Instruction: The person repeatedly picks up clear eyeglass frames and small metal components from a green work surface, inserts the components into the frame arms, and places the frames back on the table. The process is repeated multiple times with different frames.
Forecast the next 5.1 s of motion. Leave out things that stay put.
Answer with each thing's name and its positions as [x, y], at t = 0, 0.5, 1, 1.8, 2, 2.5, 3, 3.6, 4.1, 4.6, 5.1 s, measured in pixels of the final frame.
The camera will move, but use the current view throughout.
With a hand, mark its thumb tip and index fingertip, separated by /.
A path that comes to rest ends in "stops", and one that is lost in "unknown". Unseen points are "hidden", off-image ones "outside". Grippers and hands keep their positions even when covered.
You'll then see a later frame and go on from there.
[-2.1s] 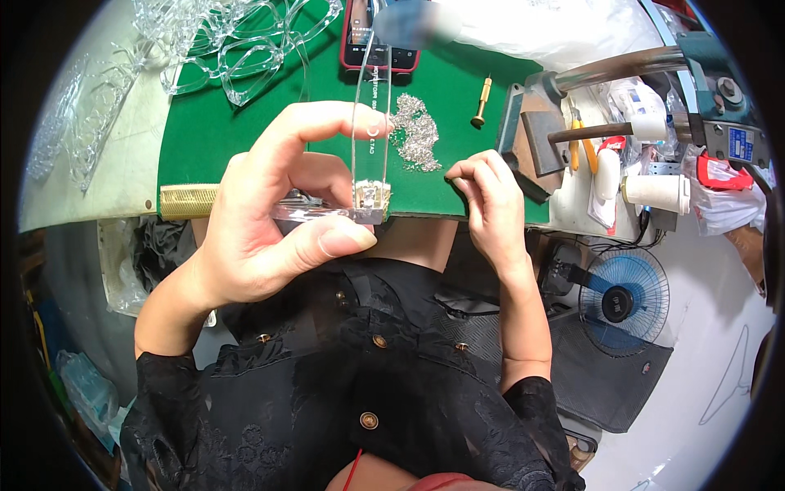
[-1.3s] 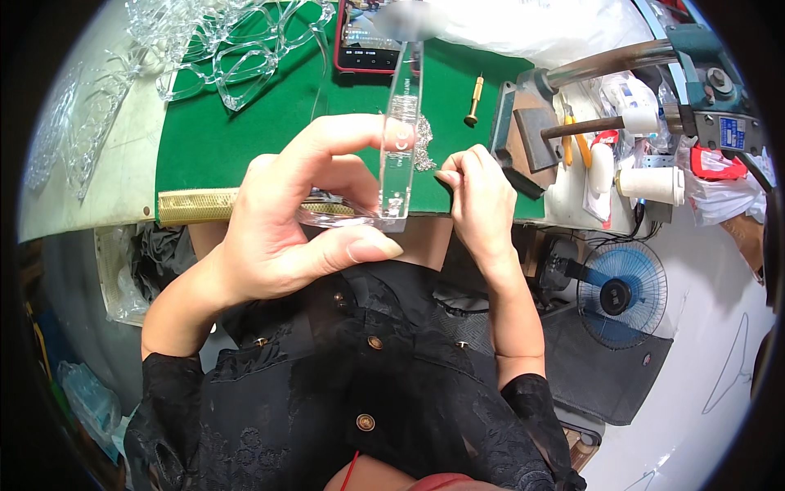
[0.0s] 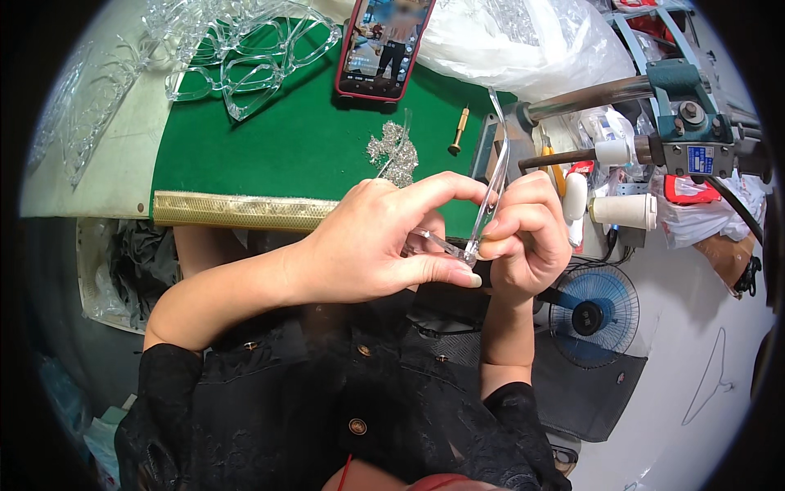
clear eyeglass frame: [472, 233] [474, 234] [477, 235] [513, 198] [567, 194] [599, 163] [594, 167] [424, 150] [211, 197] [285, 186] [338, 207]
press lever with red knob: [738, 206] [738, 206] [738, 206] [738, 206] [738, 206] [738, 206] [712, 271] [729, 199] stops
left hand: [458, 274]/[482, 196] [463, 274]/[484, 195] [467, 278]/[488, 200] [503, 224]/[520, 155] [537, 208]/[547, 186] [577, 178]/[581, 174] [576, 176]/[579, 173] [328, 168]/[421, 85] [182, 140]/[256, 94] [310, 248]/[309, 95] [349, 255]/[344, 115]
right hand: [470, 248]/[486, 224] [475, 245]/[492, 226] [482, 251]/[495, 229] [523, 226]/[524, 183] [579, 203]/[580, 178] [612, 171]/[606, 174] [715, 283]/[716, 260] [432, 213]/[428, 184] [438, 208]/[442, 198] [427, 204]/[433, 196] [441, 208]/[447, 207]

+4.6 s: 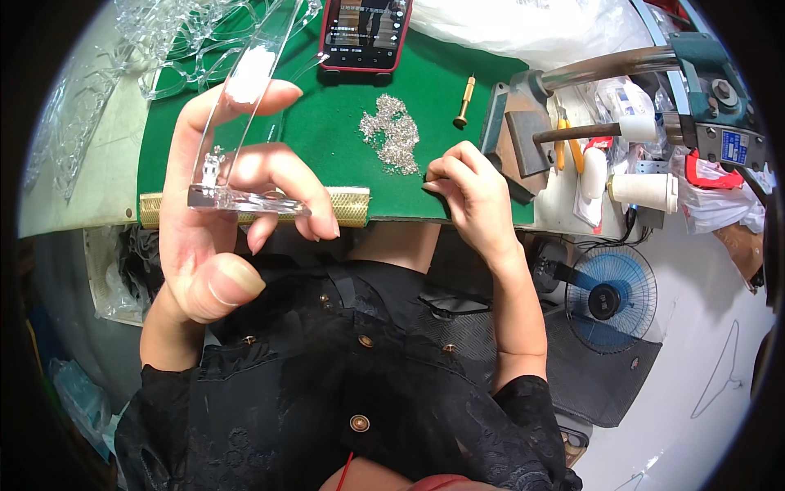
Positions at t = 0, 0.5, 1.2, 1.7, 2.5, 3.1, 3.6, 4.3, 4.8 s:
clear eyeglass frame: [233, 190] [304, 206] [476, 223] [475, 219] [478, 215] [474, 215] [478, 212] [566, 169] [616, 145]
left hand: [242, 280]/[272, 74] [299, 280]/[318, 92] [490, 276]/[491, 153] [480, 263]/[491, 152] [483, 259]/[493, 152] [488, 259]/[487, 151] [494, 253]/[485, 141] [532, 185]/[531, 163] [587, 164]/[572, 150]
right hand: [432, 183]/[438, 174] [448, 187]/[454, 186] [484, 220]/[505, 207] [480, 213]/[501, 204] [481, 213]/[500, 200] [482, 207]/[502, 197] [495, 202]/[516, 196] [608, 183]/[589, 152] [638, 153]/[633, 147]

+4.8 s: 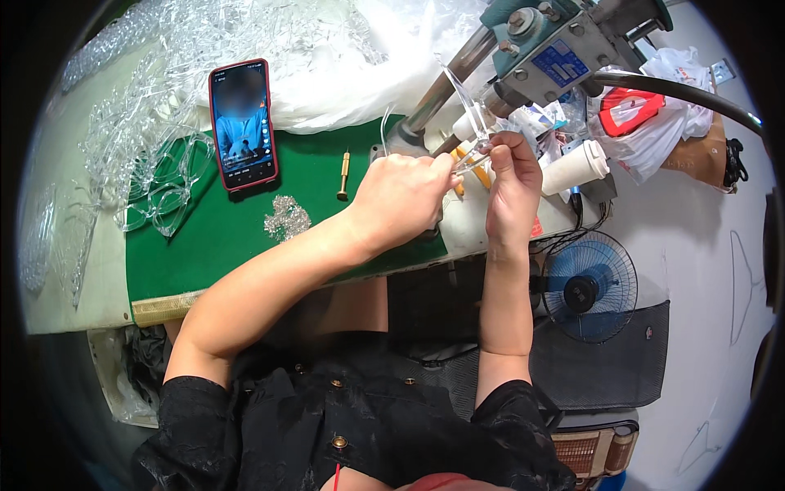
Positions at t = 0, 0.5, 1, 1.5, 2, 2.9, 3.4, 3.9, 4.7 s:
clear eyeglass frame: [472, 150] [472, 139] [464, 132] [68, 348] hidden hidden hidden hidden hidden
clear eyeglass frame: hidden hidden hidden hidden hidden [130, 229] [187, 297] [184, 296] [331, 275]
press lever with red knob: [687, 93] [682, 88] [681, 80] hidden hidden [656, 83] stops
left hand: [454, 181]/[434, 176] [461, 167]/[443, 166] [452, 167]/[438, 166] [65, 362]/[74, 351] [82, 266]/[95, 268] [94, 159]/[120, 162] [194, 319]/[186, 245] [190, 327]/[186, 241] [337, 309]/[333, 230]
right hand: [495, 143]/[491, 142] [702, 127]/[685, 80] [671, 127]/[680, 92] [431, 216]/[440, 200] [412, 227]/[412, 222] [345, 250]/[340, 240] [328, 249]/[330, 241] [336, 259]/[342, 254] [320, 285]/[341, 265]

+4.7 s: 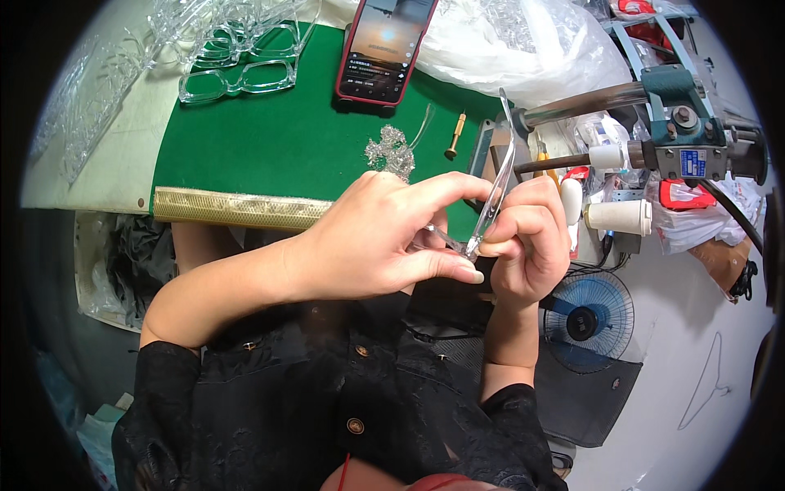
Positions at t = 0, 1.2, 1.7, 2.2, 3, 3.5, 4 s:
clear eyeglass frame: [470, 236] [476, 234] [471, 230] [471, 229] [502, 198] [586, 179] [591, 170]
left hand: [460, 272]/[490, 193] [465, 266]/[493, 189] [464, 268]/[489, 189] [465, 273]/[490, 191] [493, 224]/[518, 155] [557, 190]/[566, 184] [567, 177]/[572, 172]
right hand: [475, 245]/[490, 231] [476, 234]/[493, 224] [474, 231]/[490, 220] [475, 237]/[491, 225] [508, 225]/[511, 179] [601, 187]/[599, 168] [665, 199]/[661, 187]

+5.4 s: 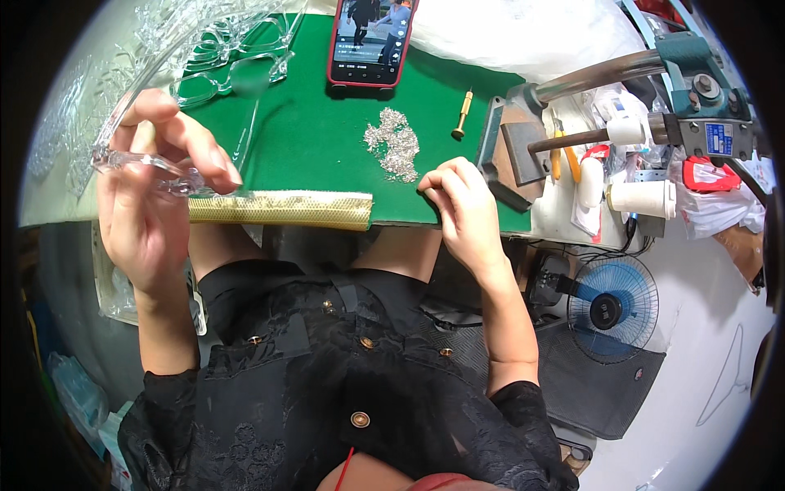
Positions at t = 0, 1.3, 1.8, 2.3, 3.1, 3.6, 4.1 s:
clear eyeglass frame: [153, 166] [251, 192] [251, 193] [308, 221] [457, 239] stops
left hand: [133, 166]/[183, 96] [226, 220]/[257, 74] [219, 219]/[260, 81] [304, 283]/[330, 103] [469, 293]/[479, 173] [470, 291]/[483, 172] [470, 285]/[481, 169]
right hand: [432, 190]/[430, 184] [440, 195]/[443, 189] [431, 189]/[435, 188] [445, 193]/[449, 195] [462, 237]/[483, 221] [465, 239]/[486, 218] [472, 232]/[489, 214]

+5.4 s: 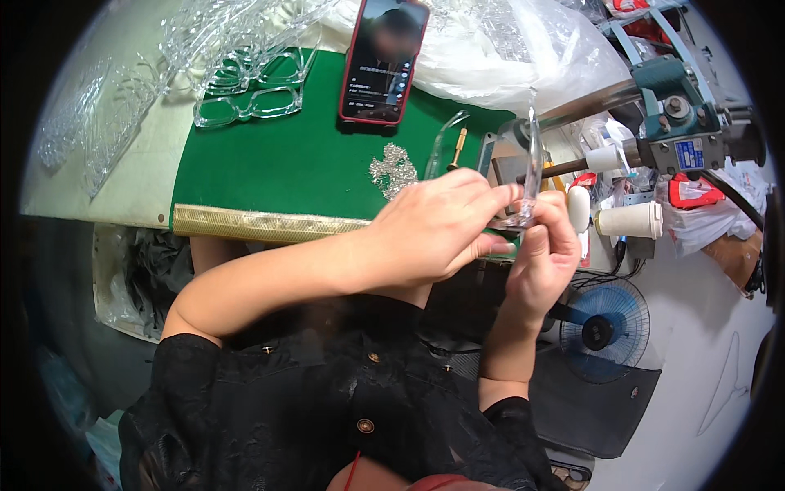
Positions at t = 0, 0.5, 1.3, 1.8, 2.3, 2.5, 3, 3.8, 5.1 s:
clear eyeglass frame: [515, 211] [587, 177] [589, 171] [244, 189] [97, 178] [111, 161] hidden hidden hidden
clear eyeglass frame: [248, 107] [248, 107] [248, 107] [248, 107] [248, 107] [248, 107] [248, 107] [248, 107] [282, 167]
stack of clear eyeglass frames: [116, 125] [116, 125] [116, 125] [116, 125] [116, 125] [116, 125] [120, 108] [88, 106] [92, 109]
press lever with red knob: [736, 201] [736, 201] [725, 264] hidden hidden hidden [726, 191] stops
left hand: [501, 244]/[512, 193] [566, 195]/[551, 186] [578, 188]/[563, 183] [236, 197]/[255, 194] [85, 182]/[109, 176] [108, 192]/[105, 172] [101, 172]/[119, 121] [60, 107]/[76, 94] [286, 136]/[275, 164]
right hand: [524, 228]/[520, 211] [605, 179]/[602, 179] [734, 262]/[738, 251] [529, 229]/[547, 220] [507, 217]/[513, 210] [501, 221]/[505, 217] [480, 208]/[482, 206] [485, 218]/[484, 213] [433, 222]/[432, 214]

